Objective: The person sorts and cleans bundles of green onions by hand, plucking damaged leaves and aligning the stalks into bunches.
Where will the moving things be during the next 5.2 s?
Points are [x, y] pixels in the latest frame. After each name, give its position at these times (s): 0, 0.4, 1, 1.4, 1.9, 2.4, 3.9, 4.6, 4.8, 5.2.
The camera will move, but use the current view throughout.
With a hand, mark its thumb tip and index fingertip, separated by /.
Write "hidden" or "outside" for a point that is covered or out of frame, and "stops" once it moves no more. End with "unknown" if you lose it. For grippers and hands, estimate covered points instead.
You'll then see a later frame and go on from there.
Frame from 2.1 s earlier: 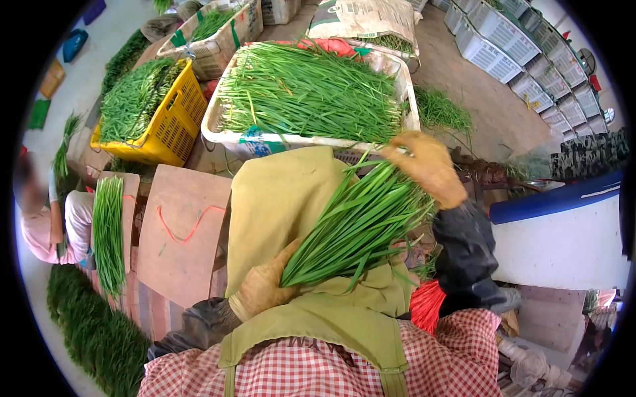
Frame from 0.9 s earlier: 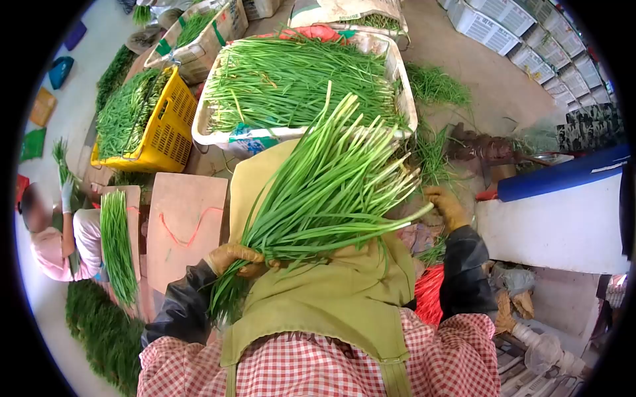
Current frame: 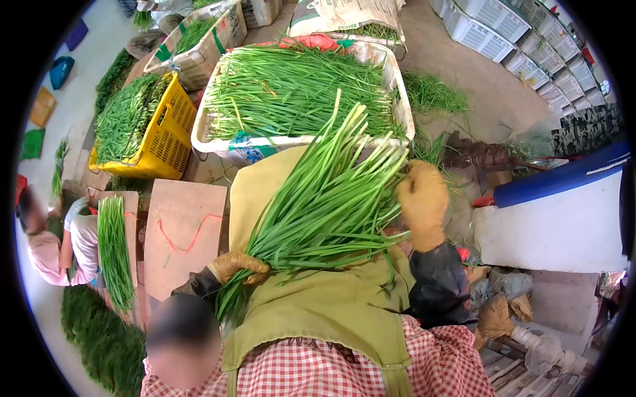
bunch of green onions: [318, 203] [318, 202] [315, 206] [321, 195] [319, 197] [336, 189] [322, 198] [441, 139] [428, 184] [321, 216]
left hand: [267, 268]/[257, 277] [266, 263]/[260, 276] [267, 267]/[287, 273] [278, 251]/[295, 255] [280, 263]/[298, 255] [278, 261]/[296, 259] [276, 264]/[291, 253] [433, 169]/[420, 174] [365, 186]/[399, 152] [242, 245]/[273, 218]
right hand: [409, 179]/[413, 172] [406, 124]/[406, 123] [379, 179]/[372, 187] [475, 151]/[465, 151] [365, 171]/[371, 180] [436, 157]/[436, 161] [379, 178]/[382, 180] [429, 228]/[403, 243] [439, 182]/[419, 172] [456, 168]/[455, 178]

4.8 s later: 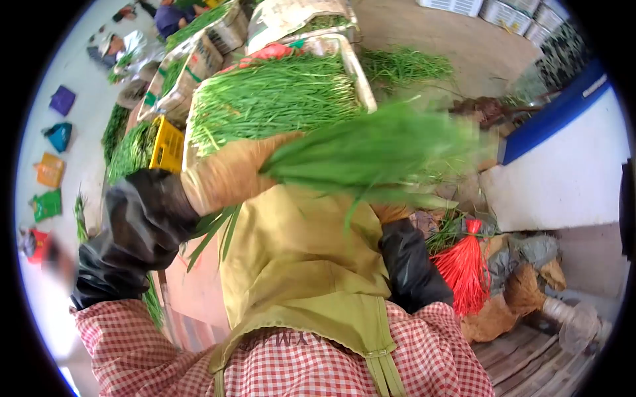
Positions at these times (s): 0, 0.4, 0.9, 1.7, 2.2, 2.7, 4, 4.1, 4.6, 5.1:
bunch of green onions: [348, 157] [282, 214] [281, 222] [281, 227] [272, 222] [286, 219] [293, 212] [284, 215] [284, 232] [267, 216]
left hand: [274, 178]/[302, 135] [221, 251]/[237, 224] [225, 268]/[239, 238] [228, 272]/[239, 245] [219, 260]/[223, 229] [227, 255]/[239, 230] [228, 258]/[232, 227] [227, 256]/[234, 228] [231, 296]/[239, 255] [257, 189]/[295, 189]
right hand: [395, 151]/[365, 146] [420, 131]/[420, 142] [406, 144]/[402, 156] [373, 127]/[367, 131] [305, 151]/[296, 152] [370, 127]/[366, 138] [346, 193]/[342, 175] [323, 158]/[309, 149] [337, 128]/[300, 134] [285, 109]/[243, 137]

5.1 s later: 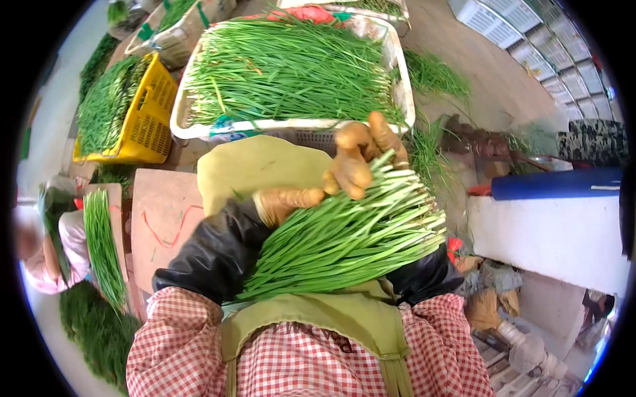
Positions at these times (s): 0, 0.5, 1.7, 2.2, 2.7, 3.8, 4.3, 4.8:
bunch of green onions: [333, 238] [318, 203] [326, 228] [341, 253] [432, 151] [345, 245] [343, 235] [342, 217]
left hand: [318, 199]/[348, 199] [273, 171]/[317, 180] [338, 197]/[338, 194] [351, 216]/[343, 200] [290, 197]/[286, 151] [335, 290]/[344, 275] [346, 272]/[350, 260] [329, 253]/[337, 214]
right hand: [390, 118]/[335, 136] [460, 151]/[402, 137] [369, 175]/[357, 132] [340, 213]/[341, 153] [554, 107]/[558, 93] [402, 175]/[397, 154] [436, 204]/[437, 192] [462, 180]/[459, 170]

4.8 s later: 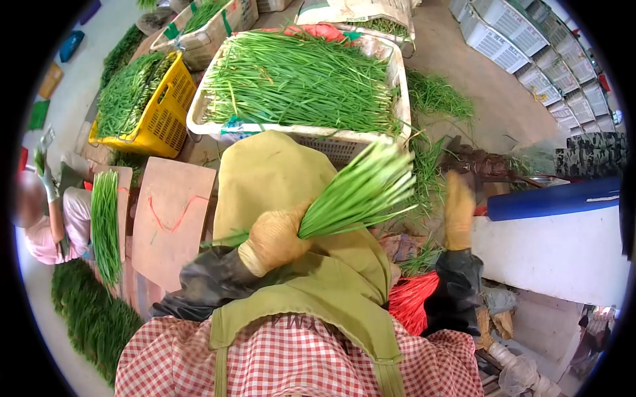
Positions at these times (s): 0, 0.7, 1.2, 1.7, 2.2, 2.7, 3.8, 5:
bunch of green onions: [328, 210] [314, 227] [311, 224] [311, 226] [315, 223] [309, 225] stops
left hand: [313, 242]/[324, 207] [305, 234]/[336, 204] [307, 238]/[334, 203] [309, 241]/[335, 205] [309, 239]/[337, 204] [305, 239]/[330, 203] [301, 239]/[327, 202] [303, 238]/[333, 206]
right hand: [448, 186]/[447, 178] [390, 162]/[394, 156] [420, 170]/[414, 157] [384, 171]/[379, 165] [413, 175]/[409, 162] [398, 155]/[390, 154] [432, 131]/[431, 127] [419, 212]/[429, 213]

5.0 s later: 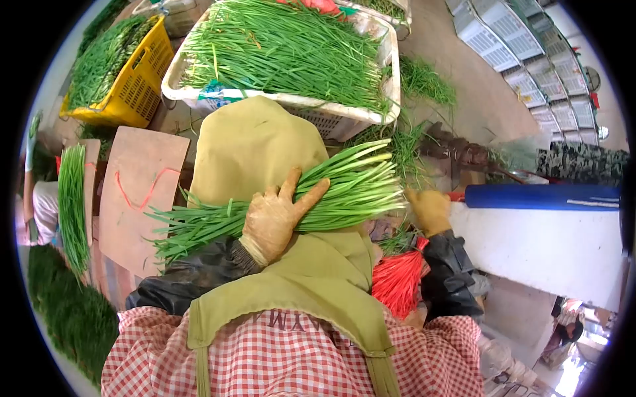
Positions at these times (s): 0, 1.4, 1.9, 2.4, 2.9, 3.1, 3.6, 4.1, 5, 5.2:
bunch of green onions: [293, 203] [297, 204] [301, 204] [294, 193] [322, 200] [313, 192] [317, 198] [309, 196] [294, 232] [300, 219]
left hand: [288, 215]/[324, 180] [290, 214]/[326, 178] [286, 212]/[315, 169] [277, 241]/[294, 220] [299, 240]/[323, 236] [296, 236]/[318, 227] [303, 241]/[324, 226] [292, 236]/[303, 224] [274, 243]/[297, 251] [271, 229]/[297, 239]
right hand: [405, 192]/[414, 194] [376, 178]/[377, 172] [454, 196]/[455, 191] [415, 200]/[419, 189] [425, 163]/[387, 125] [429, 143]/[418, 133] [412, 150]/[414, 146] [439, 145]/[431, 138] [357, 189]/[361, 169] [451, 162]/[451, 158]

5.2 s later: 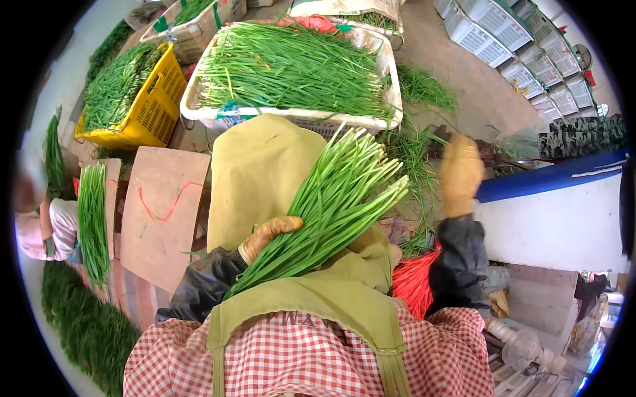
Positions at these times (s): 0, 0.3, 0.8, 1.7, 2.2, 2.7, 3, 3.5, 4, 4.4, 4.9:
bunch of green onions: [320, 213] [328, 207] [317, 196] [327, 197] [332, 204] [348, 198] [344, 204] [461, 62] [343, 77] [339, 85] [349, 113]
left hand: [294, 223]/[318, 232] [303, 214]/[326, 224] [289, 205]/[316, 215] [289, 233]/[311, 228] [310, 192]/[317, 165] [370, 198]/[351, 152] [367, 205]/[354, 164] [360, 129]/[355, 95] [322, 121]/[324, 117] [338, 132]/[346, 137] [340, 165]/[353, 174]
right hand: [452, 151]/[452, 147] [383, 153]/[389, 148] [441, 136]/[443, 127] [426, 174]/[390, 161] [422, 148]/[386, 137] [420, 148]/[384, 134] [384, 142]/[375, 132] [533, 14]/[531, 9] [316, 133]/[314, 126] [372, 97]/[345, 95] [424, 127]/[427, 133]

